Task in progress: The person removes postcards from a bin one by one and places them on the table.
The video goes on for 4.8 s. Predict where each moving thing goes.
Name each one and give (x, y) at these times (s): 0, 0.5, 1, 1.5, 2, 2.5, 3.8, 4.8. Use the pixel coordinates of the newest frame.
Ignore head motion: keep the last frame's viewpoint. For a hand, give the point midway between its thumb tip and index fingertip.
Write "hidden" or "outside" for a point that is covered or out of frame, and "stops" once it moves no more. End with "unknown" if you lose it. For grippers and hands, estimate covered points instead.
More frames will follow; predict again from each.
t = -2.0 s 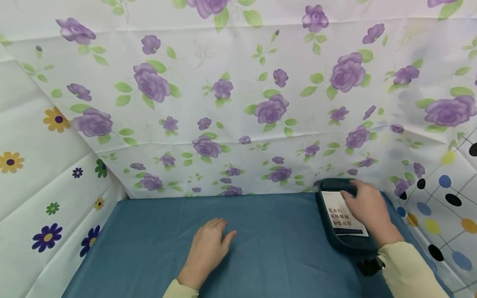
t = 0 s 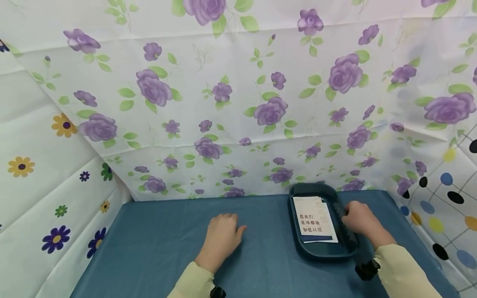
cream postcard with horizontal red text: (312, 216) (312, 216) (312, 216) (303, 213) (309, 214) (311, 219) (279, 182) (260, 203)
left hand: (240, 223) (284, 204) (312, 216) (310, 214) (311, 220) (308, 216) (268, 185) (249, 203)

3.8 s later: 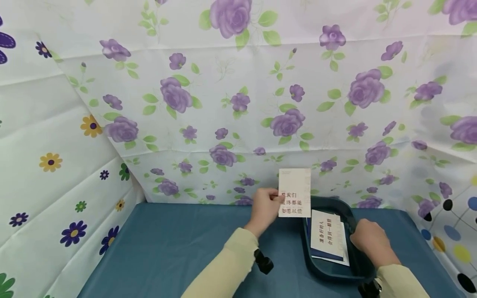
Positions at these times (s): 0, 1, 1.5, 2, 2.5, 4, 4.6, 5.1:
cream postcard with horizontal red text: (294, 193) (272, 213) (276, 223) (281, 227) (283, 229) stops
left hand: (280, 195) (259, 213) (263, 222) (268, 227) (268, 230) (313, 218) (326, 230) (328, 237)

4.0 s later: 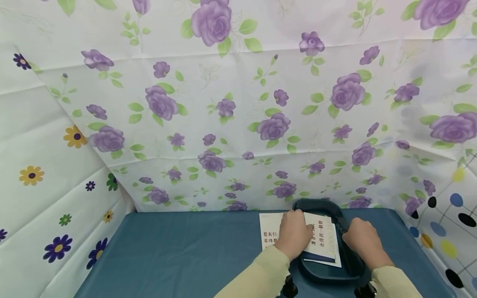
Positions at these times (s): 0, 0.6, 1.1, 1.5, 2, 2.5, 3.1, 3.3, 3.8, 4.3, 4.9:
cream postcard with vertical red text: (318, 235) (320, 234) (321, 233) (321, 234) (323, 238) (324, 238) (325, 241) (327, 239) (322, 229) (303, 206) (276, 193)
left hand: (303, 220) (317, 232) (320, 239) (318, 239) (318, 242) (317, 240) (314, 231) (312, 232) (307, 225) (290, 204) (263, 193)

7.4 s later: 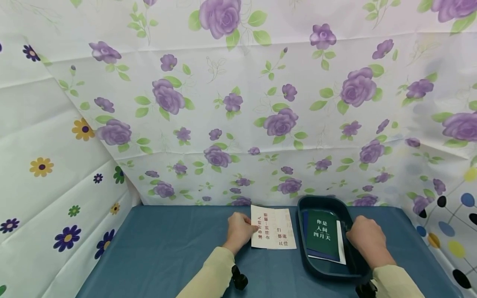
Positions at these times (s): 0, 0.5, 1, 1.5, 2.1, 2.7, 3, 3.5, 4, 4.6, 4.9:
left hand: (252, 225) (252, 228) (253, 228) (252, 228) (253, 227) (285, 210) (298, 210) (319, 226) (320, 234) (319, 236) (321, 240)

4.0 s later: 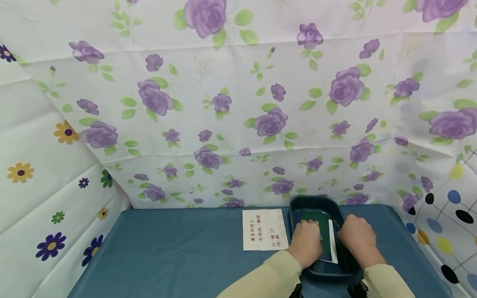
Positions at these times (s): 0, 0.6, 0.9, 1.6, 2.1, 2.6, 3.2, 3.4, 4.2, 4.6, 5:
dark green postcard with white text: (316, 230) (315, 233) (318, 236) (322, 236) (322, 230) (321, 230) (299, 205) (290, 201) (252, 200) (241, 203) (237, 208)
left hand: (312, 234) (312, 236) (314, 239) (309, 226) (310, 226) (308, 228) (288, 207) (279, 205) (240, 203) (231, 207) (227, 214)

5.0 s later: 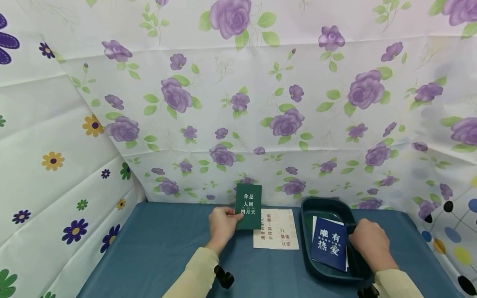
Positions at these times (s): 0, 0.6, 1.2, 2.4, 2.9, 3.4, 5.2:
dark green postcard with white text: (248, 206) (252, 218) (256, 224) stops
left hand: (238, 211) (240, 224) (243, 229) (244, 232) (244, 233) (244, 233) (326, 236)

